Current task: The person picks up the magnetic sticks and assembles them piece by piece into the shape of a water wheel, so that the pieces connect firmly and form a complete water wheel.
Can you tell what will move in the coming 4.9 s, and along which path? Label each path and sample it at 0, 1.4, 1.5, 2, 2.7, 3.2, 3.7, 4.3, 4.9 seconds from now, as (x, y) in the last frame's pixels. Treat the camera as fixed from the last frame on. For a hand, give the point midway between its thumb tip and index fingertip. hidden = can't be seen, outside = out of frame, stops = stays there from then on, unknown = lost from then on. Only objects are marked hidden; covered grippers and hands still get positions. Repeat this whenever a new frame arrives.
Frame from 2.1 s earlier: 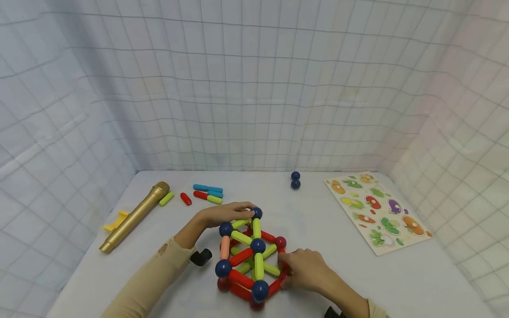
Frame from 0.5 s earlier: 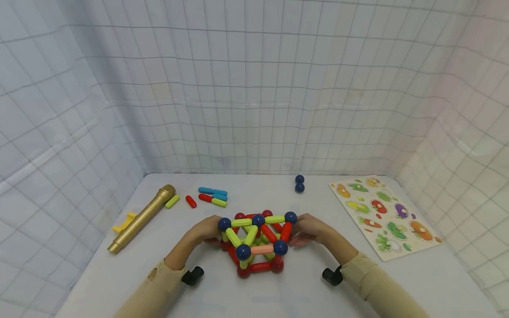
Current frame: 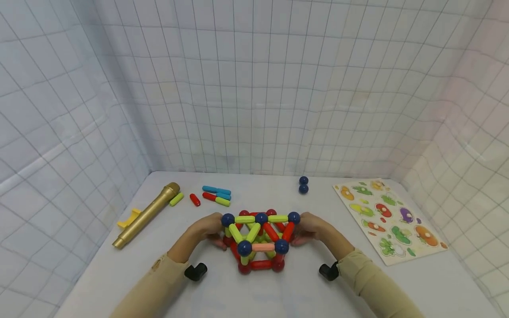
magnetic stick-and-ball wheel structure: (261, 240) (267, 221) (267, 222) (267, 232) (267, 243) stops
red magnetic stick: (195, 200) (195, 200) (195, 200) (195, 200) (195, 200) (195, 200) (197, 202) (234, 230) (259, 254)
left hand: (223, 229) (232, 202) (232, 202) (230, 211) (228, 218) (212, 204) (190, 197) (230, 231) (254, 256)
right hand: (280, 228) (285, 206) (285, 206) (288, 213) (289, 224) stops

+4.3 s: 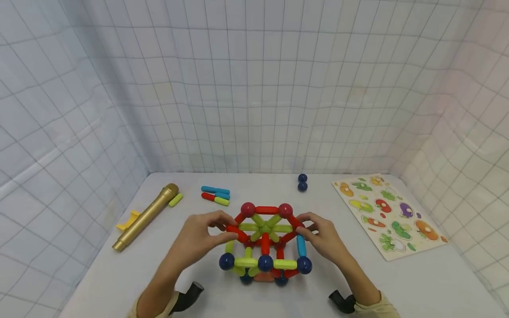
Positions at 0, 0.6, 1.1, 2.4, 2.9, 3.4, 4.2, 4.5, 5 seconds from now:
red magnetic stick: (232, 230) (257, 253) stops
red magnetic stick: (208, 196) (208, 196) (208, 196) hidden (242, 212) (278, 250) (277, 252) stops
left hand: (229, 230) (253, 254) (255, 256) (208, 197) (239, 214) (275, 251) (271, 254) stops
right hand: (287, 224) (287, 224) (288, 223) (287, 225) (287, 224) (286, 224) (291, 194) (294, 187) (289, 189)

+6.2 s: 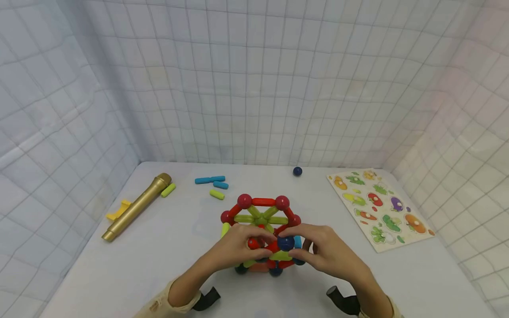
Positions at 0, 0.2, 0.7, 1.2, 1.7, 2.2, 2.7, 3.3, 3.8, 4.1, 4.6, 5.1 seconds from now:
dark blue magnetic ball: (297, 171) (297, 171) (297, 171) (297, 173) (294, 177) (265, 205) (246, 237) stops
lime green magnetic stick: (217, 194) (217, 194) (217, 194) (217, 194) (217, 194) (217, 194) (217, 194) (217, 194) (217, 194) (217, 194) (216, 191) (221, 223)
left hand: (265, 246) (256, 248) (250, 249) (252, 255) (251, 254) (251, 251) (255, 245) (253, 249) (248, 248) (214, 203) (212, 192) (213, 216)
right hand: (275, 244) (275, 244) (287, 214) (288, 174) (284, 179) (256, 208) (238, 241) (255, 236) (276, 243) stops

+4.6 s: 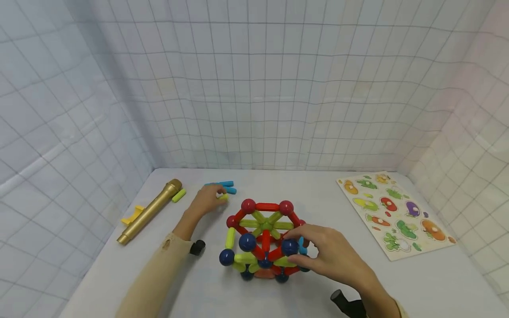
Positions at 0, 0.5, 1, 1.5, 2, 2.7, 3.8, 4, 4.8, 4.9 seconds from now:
dark blue magnetic ball: (289, 246) (290, 246) (289, 246) (290, 245) (290, 246) (290, 246) (290, 246) (289, 244) (282, 241) (279, 239)
lime green magnetic stick: (223, 196) (222, 227) (231, 250) stops
lime green magnetic stick: (179, 195) (179, 195) (179, 195) (179, 195) hidden hidden (265, 240) (269, 241) (264, 242) (264, 242)
left hand: (218, 197) (215, 220) (232, 247) (232, 247) (187, 195) (177, 195) (256, 240) (260, 242) (254, 245) (253, 245)

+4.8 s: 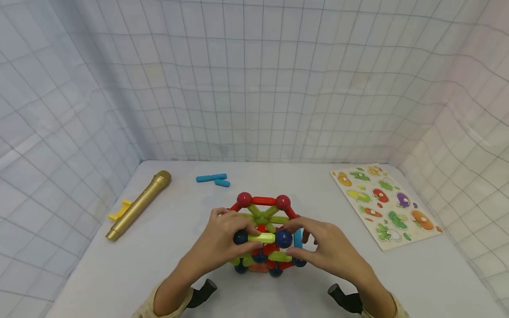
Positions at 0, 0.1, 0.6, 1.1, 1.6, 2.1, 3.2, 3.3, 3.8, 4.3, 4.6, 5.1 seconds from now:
light blue magnetic stick: (222, 183) (222, 183) (222, 183) (222, 183) (223, 185) (208, 175) (288, 242) stops
left hand: (252, 241) (252, 241) (249, 241) (209, 171) (218, 187) (206, 176) (282, 242) (282, 243) (280, 239) (237, 177) (200, 175) (203, 180)
right hand: (278, 242) (281, 244) (290, 256) (288, 251) stops

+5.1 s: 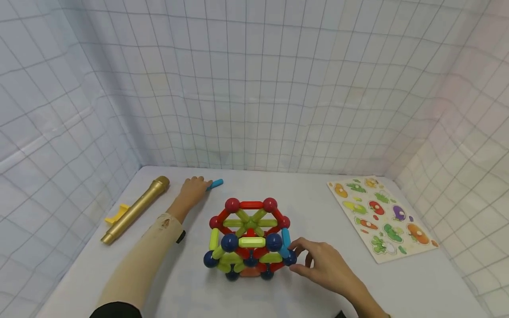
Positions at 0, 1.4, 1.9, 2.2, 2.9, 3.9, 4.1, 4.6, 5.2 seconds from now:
light blue magnetic stick: (216, 184) (216, 184) (216, 184) (215, 184) (213, 185) (275, 221) stops
left hand: (200, 186) (221, 207) (227, 203) (212, 188) (204, 188) (267, 208) (267, 209) (267, 203) (219, 206)
right hand: (281, 259) (281, 259) (281, 259) (281, 259) (282, 259) (282, 258) (282, 258) (282, 259) (277, 209)

